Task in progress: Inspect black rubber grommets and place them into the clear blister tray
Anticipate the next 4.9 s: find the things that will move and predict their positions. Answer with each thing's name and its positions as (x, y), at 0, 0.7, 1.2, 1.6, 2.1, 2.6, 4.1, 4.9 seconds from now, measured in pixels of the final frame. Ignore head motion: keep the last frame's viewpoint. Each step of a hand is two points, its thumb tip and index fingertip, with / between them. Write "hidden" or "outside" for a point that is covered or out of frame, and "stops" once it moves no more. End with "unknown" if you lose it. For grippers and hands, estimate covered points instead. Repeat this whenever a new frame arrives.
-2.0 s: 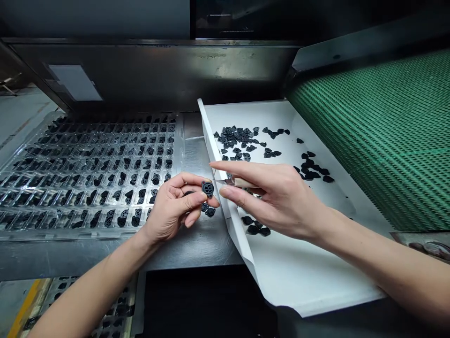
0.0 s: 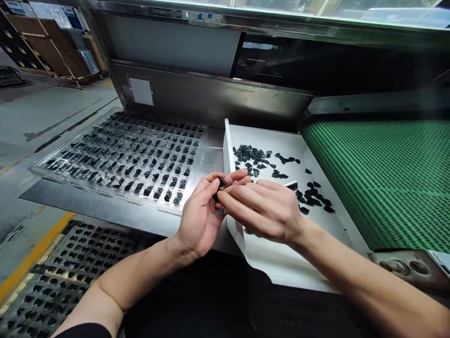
black rubber grommet: (221, 185) (238, 182) (235, 168) (231, 166) (231, 168) (231, 170) stops
slim metal trimming knife: (264, 187) (277, 189) (263, 174) (259, 171) (255, 175) (253, 177) stops
left hand: (222, 179)/(224, 178) (249, 167)/(245, 179) (236, 163)/(242, 167) (233, 163)/(235, 161) (230, 162)/(230, 163) (229, 165)/(232, 164) (229, 166)/(228, 166) (229, 166)/(228, 167)
right hand: (231, 204)/(221, 198) (255, 180)/(247, 176) (247, 174)/(245, 163) (249, 170)/(245, 156) (245, 174)/(241, 159) (244, 176)/(238, 162) stops

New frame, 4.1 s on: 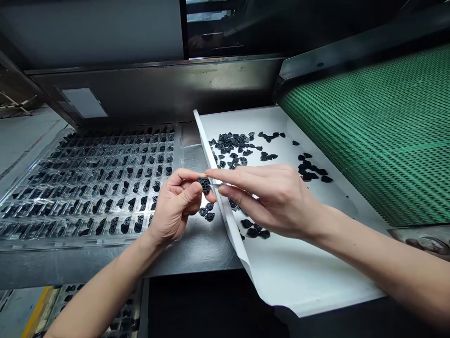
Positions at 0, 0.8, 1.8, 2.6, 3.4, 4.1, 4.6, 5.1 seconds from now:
black rubber grommet: (205, 185) (204, 186) (205, 187) (210, 193) (212, 193) (201, 193) hidden hidden
slim metal trimming knife: (233, 188) (232, 186) (239, 180) (245, 180) (246, 182) (436, 202) outside (400, 313)
left hand: (201, 181)/(202, 179) (201, 182)/(202, 180) (202, 182)/(205, 180) (207, 188)/(210, 185) (212, 190)/(211, 185) (201, 183)/(203, 188) unknown
right hand: (225, 186)/(210, 173) (226, 185)/(208, 172) (226, 182)/(214, 156) (223, 185)/(224, 191) (228, 185)/(226, 194) (357, 184)/(394, 222) outside (343, 261)/(347, 257)

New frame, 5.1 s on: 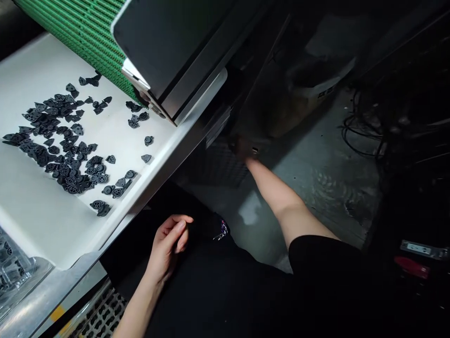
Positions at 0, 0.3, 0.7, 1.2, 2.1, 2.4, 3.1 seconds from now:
slim metal trimming knife: (253, 150) (255, 153) (251, 161) (250, 174) (250, 188) (250, 188) (243, 196)
clear plastic blister tray: (224, 165) (222, 164) (229, 165) (235, 170) (239, 177) (239, 178) (234, 176)
left hand: (185, 218)/(191, 220) (188, 202)/(192, 203) (196, 180)/(197, 181) unknown
right hand: (224, 146)/(226, 141) (228, 151)/(230, 145) (231, 160)/(231, 153) (231, 171)/(232, 163) (233, 189)/(231, 179) (231, 186)/(232, 176) (226, 198)/(228, 192)

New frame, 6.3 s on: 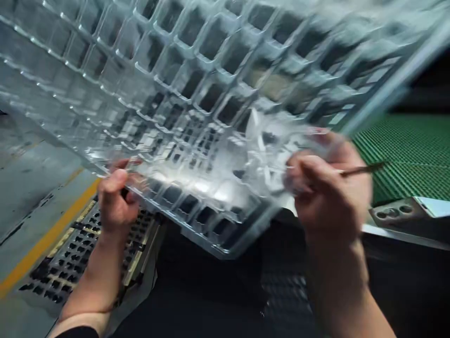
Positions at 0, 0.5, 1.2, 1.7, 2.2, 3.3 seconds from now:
slim metal trimming knife: hidden (238, 161) (232, 199) (243, 207) (239, 209) (238, 215)
clear plastic blister tray: (204, 99) (157, 132) (161, 117) (179, 124) (183, 128) (188, 131)
left hand: (127, 172)/(137, 164) (113, 165)/(125, 160) (129, 134)/(138, 136) (161, 128)/(161, 139) (160, 146)/(157, 162) (188, 170)/(186, 157)

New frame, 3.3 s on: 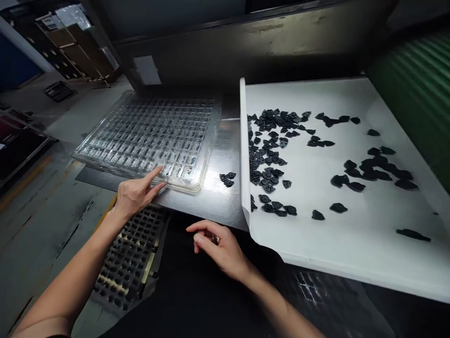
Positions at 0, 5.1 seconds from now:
slim metal trimming knife: (213, 238) (291, 304)
clear plastic blister tray: (155, 139) (153, 124)
left hand: (161, 183)/(159, 168) (203, 210)/(218, 211)
right hand: (195, 234)/(187, 231) (322, 281)/(312, 275)

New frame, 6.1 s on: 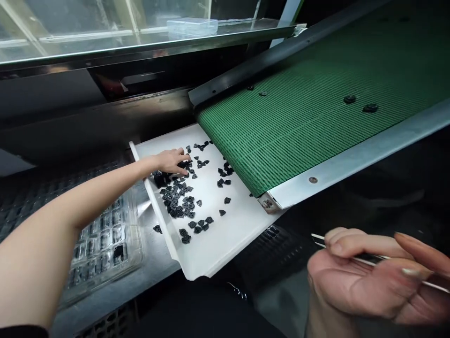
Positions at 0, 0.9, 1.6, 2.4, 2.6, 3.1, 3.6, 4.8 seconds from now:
slim metal trimming knife: (376, 263) hidden (284, 233) (246, 222) (240, 207) (222, 196) (228, 198) (211, 197)
handful of black rubber grommets: (179, 169) (175, 186) (170, 161) (185, 174) (190, 185) (187, 195) (194, 200) (186, 202)
left hand: (189, 173)/(191, 159) (174, 190)/(178, 186) (176, 148)/(176, 158) (191, 157)/(194, 173) (201, 163)/(195, 182) (205, 172)/(195, 193) (204, 166)/(210, 200) (200, 169)/(210, 198)

